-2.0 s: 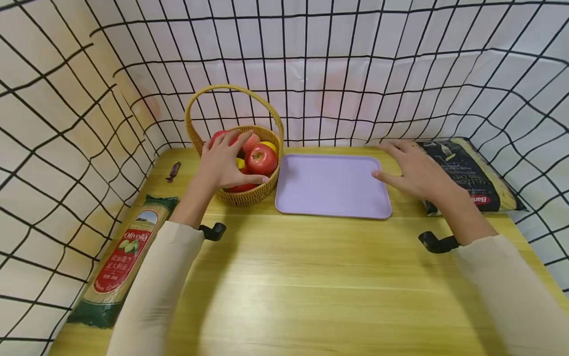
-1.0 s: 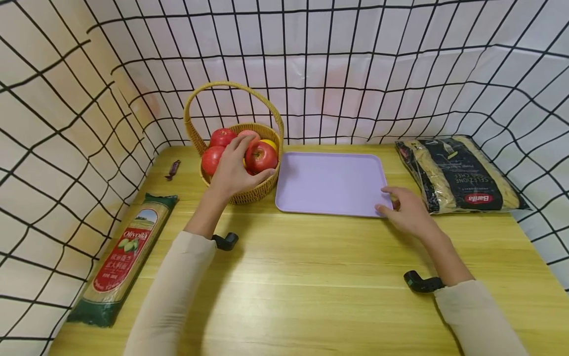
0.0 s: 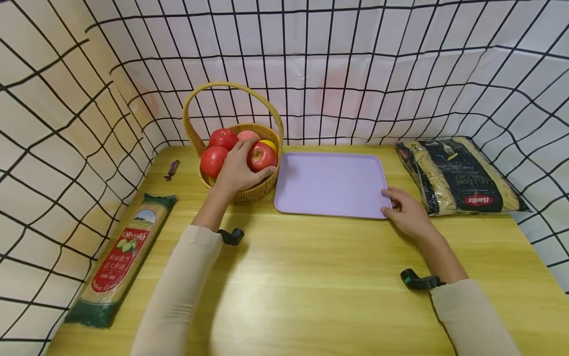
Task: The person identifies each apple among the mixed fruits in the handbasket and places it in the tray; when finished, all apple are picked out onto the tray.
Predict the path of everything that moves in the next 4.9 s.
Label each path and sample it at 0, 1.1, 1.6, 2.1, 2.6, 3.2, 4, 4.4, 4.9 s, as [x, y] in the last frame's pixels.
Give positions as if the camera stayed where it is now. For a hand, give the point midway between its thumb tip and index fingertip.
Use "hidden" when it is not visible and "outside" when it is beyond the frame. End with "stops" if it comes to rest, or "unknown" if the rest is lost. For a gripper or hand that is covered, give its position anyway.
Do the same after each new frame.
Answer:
red apple: [261, 158] [262, 160] [279, 160] [309, 160] stops
left hand: [272, 153] [272, 157] [288, 156] [317, 155] [318, 152] [317, 153] [321, 159] [309, 162] [270, 160]

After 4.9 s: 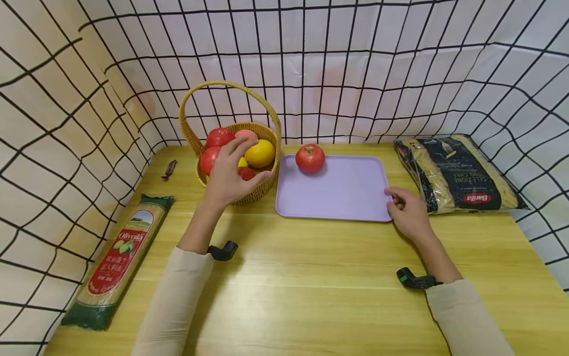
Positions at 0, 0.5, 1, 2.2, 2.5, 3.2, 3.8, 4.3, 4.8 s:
red apple: [211, 160] [211, 160] [218, 163] [219, 163] [218, 162] [236, 157] [274, 162] [321, 167] [345, 167]
left hand: [268, 160] [245, 159] [231, 164] [232, 165] [232, 163] [244, 153] [282, 158] [327, 161] [350, 159]

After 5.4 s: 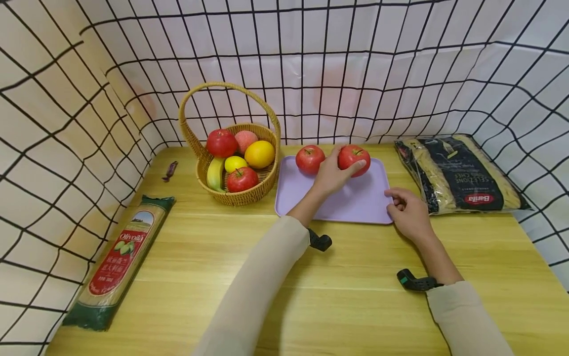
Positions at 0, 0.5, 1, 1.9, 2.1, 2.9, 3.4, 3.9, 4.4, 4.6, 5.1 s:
left hand: [358, 152] [353, 155] [352, 155] [318, 167] [293, 163] [253, 168] [254, 170] [254, 173] [255, 174] [253, 174] [254, 168]

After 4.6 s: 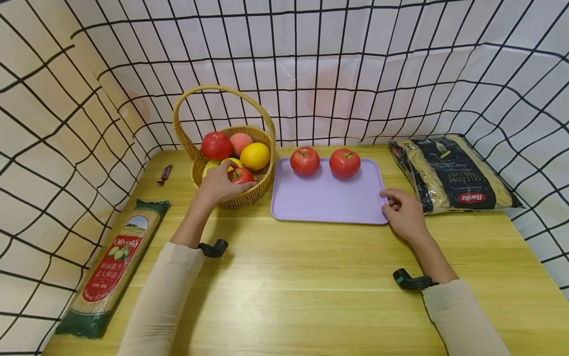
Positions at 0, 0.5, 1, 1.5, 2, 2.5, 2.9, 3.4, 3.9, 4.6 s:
red apple: [241, 178] [238, 174] [244, 166] [265, 168] [285, 175] [298, 181] [305, 185] [307, 187] stops
left hand: [249, 176] [249, 171] [256, 161] [278, 163] [297, 170] [308, 177] [315, 181] [317, 183] [313, 184] [284, 175]

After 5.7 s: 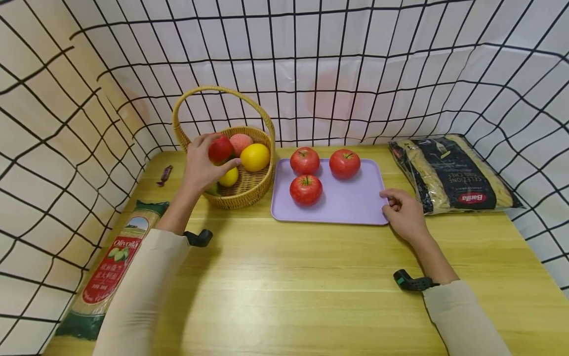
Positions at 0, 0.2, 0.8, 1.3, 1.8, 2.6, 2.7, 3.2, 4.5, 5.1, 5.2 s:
red apple: [219, 148] [220, 149] [220, 148] [220, 148] [221, 147] [220, 151] [220, 151] [222, 154] [301, 169] [340, 179] [344, 181]
left hand: [235, 148] [233, 147] [230, 143] [230, 145] [230, 144] [230, 148] [229, 148] [230, 149] [309, 167] [347, 177] [350, 178]

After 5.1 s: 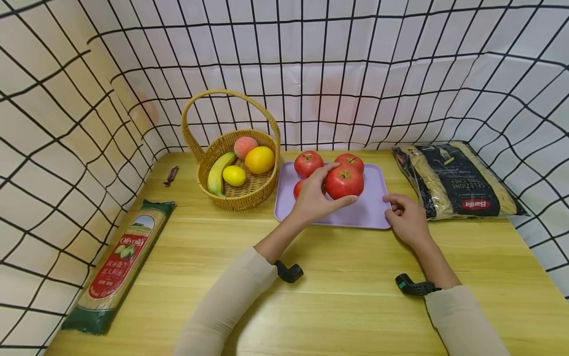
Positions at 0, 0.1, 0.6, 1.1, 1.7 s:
red apple: [344, 182] [348, 184] [353, 189] [354, 191] hidden
left hand: [351, 180] [354, 182] [359, 186] [359, 188] unknown

